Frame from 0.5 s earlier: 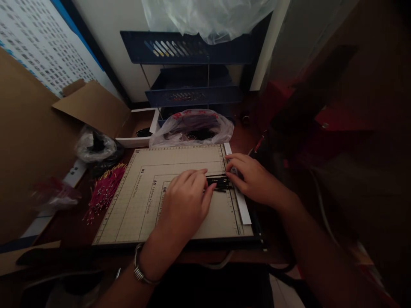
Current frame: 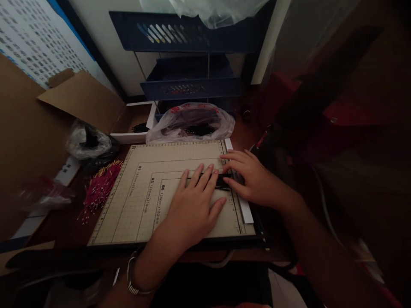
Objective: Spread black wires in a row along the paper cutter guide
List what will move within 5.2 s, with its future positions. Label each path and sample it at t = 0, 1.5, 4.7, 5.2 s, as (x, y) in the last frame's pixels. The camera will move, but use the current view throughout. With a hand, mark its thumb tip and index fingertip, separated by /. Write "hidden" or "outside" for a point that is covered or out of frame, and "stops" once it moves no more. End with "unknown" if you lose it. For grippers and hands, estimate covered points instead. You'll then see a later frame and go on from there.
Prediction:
left hand: (225, 197)/(218, 171) (206, 190)/(201, 183) (216, 177)/(215, 175) (214, 170)/(218, 172)
right hand: (226, 178)/(223, 176) (220, 188)/(214, 174) unknown

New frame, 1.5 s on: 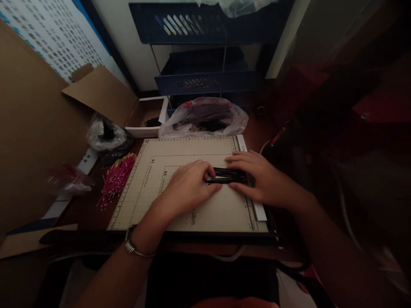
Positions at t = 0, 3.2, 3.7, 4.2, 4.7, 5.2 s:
left hand: (217, 185)/(213, 178) (228, 172)/(226, 171) (227, 165)/(230, 168) unknown

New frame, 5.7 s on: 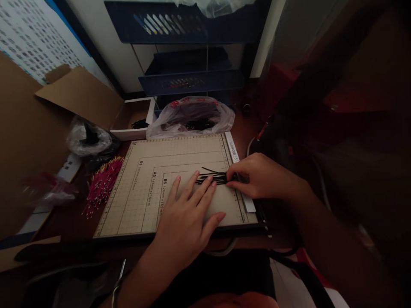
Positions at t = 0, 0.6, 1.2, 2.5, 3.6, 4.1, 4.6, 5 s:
bundle of black wires: (214, 178) (221, 175) (217, 173) (217, 172) (217, 171) (218, 170) (219, 170) (222, 171)
left hand: (221, 211)/(218, 185) (220, 183)/(223, 173) (219, 176)/(219, 173) (216, 173)/(218, 169) (220, 180)/(216, 173) (216, 174)/(220, 171) (218, 176)/(222, 173) (221, 181)/(224, 169)
right hand: (230, 184)/(229, 185) (233, 183)/(235, 184) (231, 171)/(228, 172) (231, 166)/(227, 167) unknown

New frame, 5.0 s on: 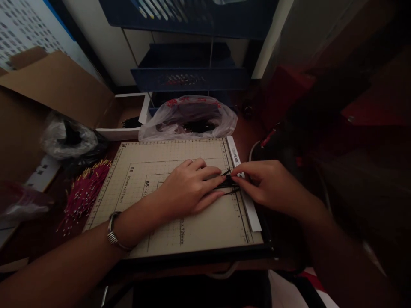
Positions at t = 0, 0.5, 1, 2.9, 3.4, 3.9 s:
left hand: (224, 193)/(226, 179) (224, 197)/(228, 182) (227, 204)/(233, 185) (221, 188)/(229, 178) (217, 175)/(223, 173) (217, 174)/(219, 175)

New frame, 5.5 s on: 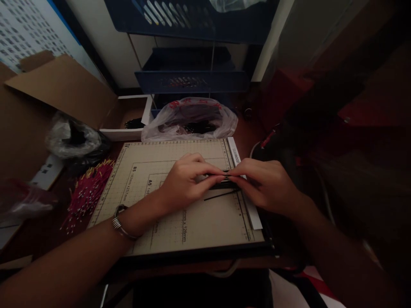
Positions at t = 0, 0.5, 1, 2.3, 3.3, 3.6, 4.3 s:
left hand: (224, 177)/(225, 175) (223, 179)/(225, 177) (223, 179)/(223, 179) (223, 180)/(225, 177) (222, 178)/(223, 176) (223, 179)/(223, 177) (217, 171)/(218, 164)

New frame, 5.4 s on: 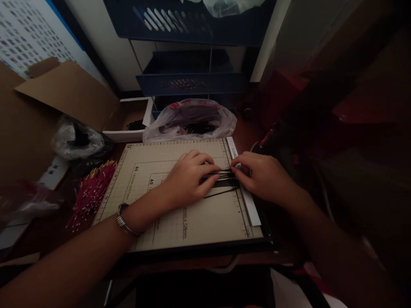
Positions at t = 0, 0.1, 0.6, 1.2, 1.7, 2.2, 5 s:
left hand: (218, 174)/(221, 171) (221, 179)/(223, 173) (231, 214)/(224, 178) (239, 212)/(219, 176) (237, 208)/(221, 175) (241, 211)/(223, 176) (228, 203)/(218, 176)
right hand: (233, 169)/(231, 169) (231, 169)/(229, 170) (231, 168)/(232, 170) (232, 178)/(229, 170) (229, 176)/(229, 170) (230, 171)/(232, 173) unknown

